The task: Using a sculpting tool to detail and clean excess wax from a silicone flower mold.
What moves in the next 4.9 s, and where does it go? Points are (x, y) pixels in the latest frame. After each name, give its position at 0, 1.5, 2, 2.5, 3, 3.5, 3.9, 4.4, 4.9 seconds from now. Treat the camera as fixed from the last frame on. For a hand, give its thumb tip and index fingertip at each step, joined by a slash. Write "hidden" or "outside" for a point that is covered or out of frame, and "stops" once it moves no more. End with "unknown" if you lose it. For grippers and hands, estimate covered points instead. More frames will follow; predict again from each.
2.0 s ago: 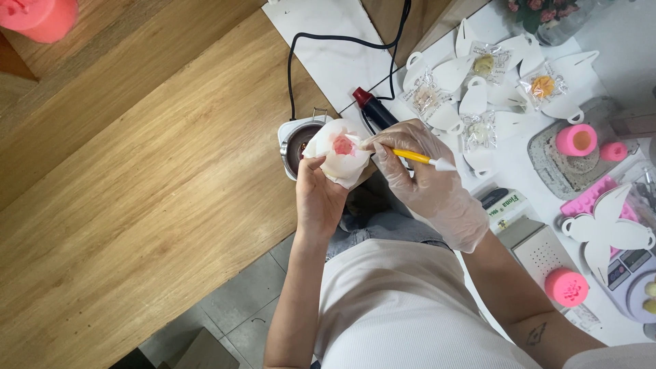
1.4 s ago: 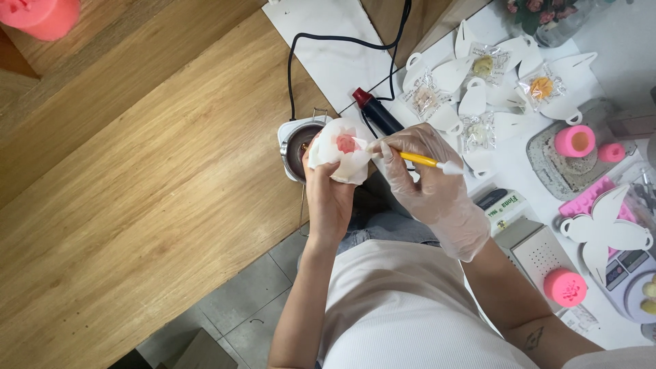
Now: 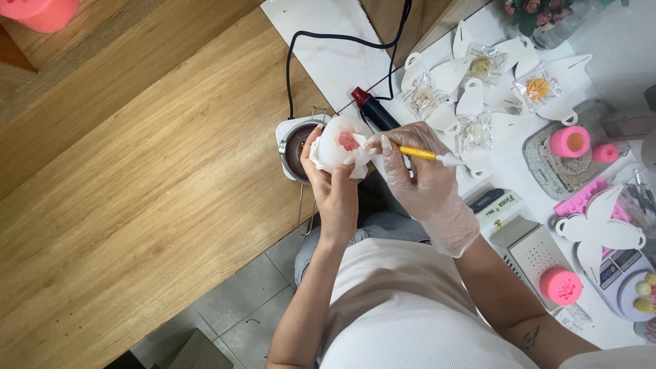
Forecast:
yellow sculpting tool with white tips: (410, 151) (409, 147) (408, 151) (399, 146) (395, 152) (386, 162) (393, 130) (406, 120) (407, 133)
left hand: (347, 162)/(315, 129) (338, 159)/(313, 123) (340, 159)/(310, 123) (346, 158)/(314, 125) (345, 155)/(314, 122) (347, 158)/(317, 123) (347, 158)/(318, 124) (339, 160)/(313, 124) (332, 160)/(306, 119)
right hand: (385, 144)/(378, 142) (384, 139)/(371, 140) (381, 145)/(375, 144) (377, 140)/(370, 136) (370, 144)/(369, 140) (365, 152)/(364, 145) (370, 129)/(366, 134) (384, 118)/(368, 130) (387, 130)/(374, 140)

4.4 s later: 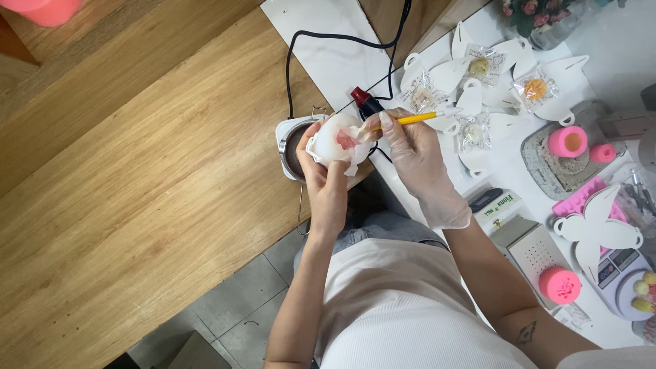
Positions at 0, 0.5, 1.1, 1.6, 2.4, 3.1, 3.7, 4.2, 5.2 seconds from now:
yellow sculpting tool with white tips: (408, 120) (410, 132) (398, 147) (383, 158) (405, 125) (404, 147) (410, 137) (410, 133) (400, 136)
left hand: (341, 159)/(315, 124) (334, 159)/(309, 119) (343, 153)/(308, 119) (346, 152)/(313, 119) (343, 157)/(318, 122) (332, 152)/(310, 116) (303, 135)/(310, 119) (326, 143)/(317, 118) (339, 147)/(313, 117)
right hand: (387, 117)/(370, 130) (390, 129)/(377, 139) (372, 141)/(370, 136) (362, 150)/(360, 139) (385, 121)/(366, 130) (381, 142)/(369, 141) (389, 132)/(374, 132) (388, 129)/(378, 130) (378, 129)/(371, 129)

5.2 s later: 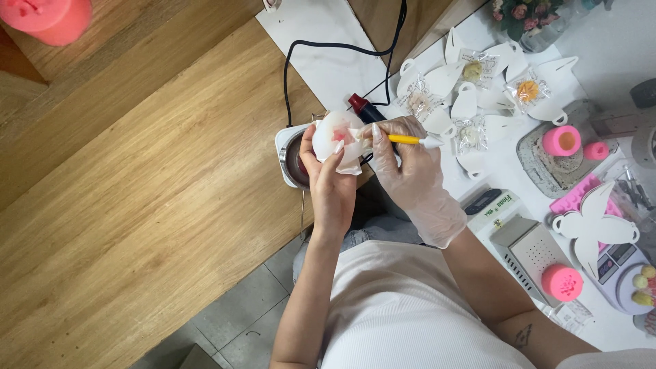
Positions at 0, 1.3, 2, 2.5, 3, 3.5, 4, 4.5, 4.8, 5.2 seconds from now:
white silicone flower mold: (339, 138) (347, 124) (347, 125) (350, 125) (347, 128) (345, 130) (330, 137) (320, 145) (314, 150) (308, 156)
yellow sculpting tool with white tips: (398, 138) (409, 127) (414, 124) (410, 121) (409, 128) (400, 141) (392, 146) (374, 148) (364, 155) (360, 159)
left hand: (338, 151)/(311, 123) (337, 134)/(323, 103) (336, 133)/(325, 102) (342, 136)/(329, 103) (338, 142)/(327, 105) (337, 144)/(327, 106) (320, 150)/(308, 111) (307, 159)/(299, 120) (300, 166)/(294, 126) (297, 172)/(289, 133)
right hand: (376, 132)/(369, 132) (390, 117)/(379, 121) (393, 116)/(381, 122) (388, 112)/(377, 119) (387, 118)/(379, 126) (380, 130)/(369, 132) (370, 138)/(364, 138) (353, 140)/(345, 142) (344, 147)/(340, 147) (339, 156)/(335, 155)

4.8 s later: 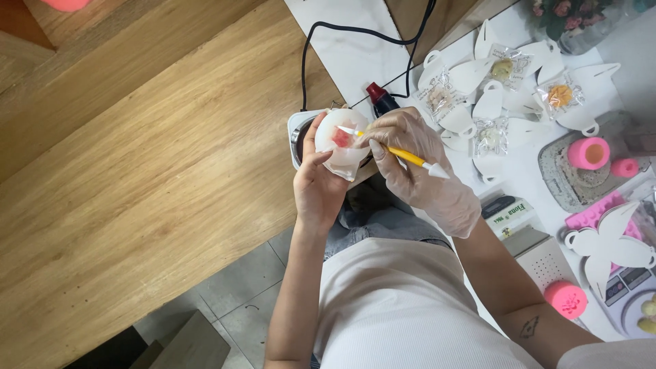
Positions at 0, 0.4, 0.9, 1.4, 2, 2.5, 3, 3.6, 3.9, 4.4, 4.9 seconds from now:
white silicone flower mold: (341, 139) (335, 145) (333, 150) (305, 139) (316, 144) (314, 142) (310, 141) (304, 138) (298, 150) (319, 159) (322, 163)
yellow sculpting tool with white tips: (397, 152) (391, 155) (392, 157) (402, 141) (381, 136) (376, 137) (375, 136) (377, 134) (393, 136) (382, 169) (372, 170)
left hand: (327, 155)/(322, 112) (322, 161)/(316, 119) (318, 166)/(317, 125) (317, 135)/(297, 112) (324, 158)/(310, 119) (319, 151)/(304, 124) (317, 149)/(300, 126) (322, 138)/(294, 128) (266, 136)/(307, 120) (291, 154)/(327, 133) (304, 160)/(322, 139)
right hand: (376, 141)/(372, 140) (370, 150)/(366, 148) (370, 153)/(365, 148) (383, 137)/(376, 145) (369, 137)/(364, 142) (364, 136)/(359, 142) (363, 137)/(357, 141) (365, 133)/(357, 140) (387, 134)/(371, 137) (358, 166)/(353, 162) (351, 165)/(350, 163)

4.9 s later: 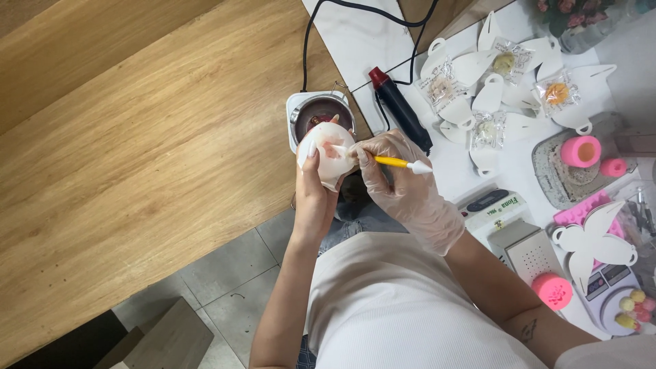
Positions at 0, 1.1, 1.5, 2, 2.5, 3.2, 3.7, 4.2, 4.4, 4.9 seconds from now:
white silicone flower mold: (327, 151) (333, 148) (336, 144) (336, 139) (334, 135) (333, 141) (339, 139) (348, 137) (348, 136) (356, 134)
yellow sculpting tool with white tips: (383, 160) (395, 149) (403, 146) (390, 154) (379, 148) (384, 162) (395, 160) (411, 154) (418, 152) (422, 145)
left hand: (310, 148)/(327, 126) (308, 144)/(336, 120) (317, 141)/(340, 116) (319, 137)/(336, 123) (319, 128)/(334, 119) (310, 125)/(347, 121) (314, 126)/(350, 124) (316, 120)/(359, 114) (317, 119)/(357, 113) (324, 118)/(358, 112)
right hand: (362, 154)/(360, 152) (372, 144)/(361, 149) (384, 142)/(373, 141) (370, 144)/(367, 142) (362, 138)/(362, 135) (366, 149)/(360, 150) (374, 144)/(368, 147) (387, 139)/(383, 145) (395, 139)/(390, 147) (398, 134)/(389, 138)

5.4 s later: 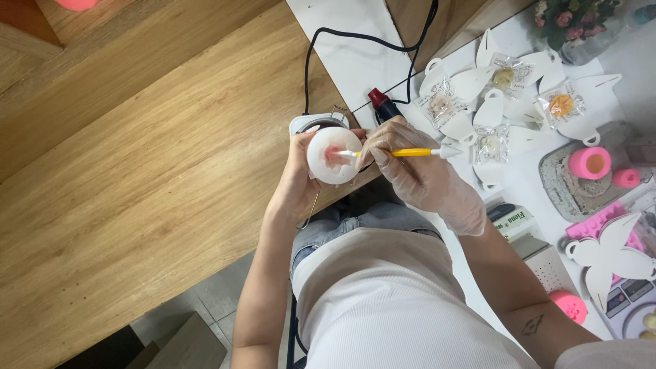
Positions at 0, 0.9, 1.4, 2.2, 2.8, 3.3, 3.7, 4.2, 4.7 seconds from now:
white silicone flower mold: (334, 155) (332, 149) (337, 152) (324, 154) (329, 144) (325, 143) (326, 147) (320, 152) (321, 150)
yellow sculpting tool with white tips: (400, 153) (384, 160) (374, 163) (384, 135) (377, 150) (370, 152) (361, 151) (373, 151) (366, 163)
left hand: (305, 127)/(348, 132) (305, 124)/(344, 133) (311, 127)/(344, 135) (307, 122)/(335, 141) (310, 115)/(342, 141) (306, 114)/(340, 141) (306, 120)/(339, 140) (299, 122)/(332, 139) (300, 118)/(331, 136)
right hand: (374, 151)/(368, 155) (359, 153)/(355, 152) (354, 159)/(347, 154) (360, 138)/(354, 148) (353, 146)/(352, 147) (349, 153)/(346, 145) (340, 146)/(339, 148) (345, 151)/(345, 153) (340, 163)/(340, 158)

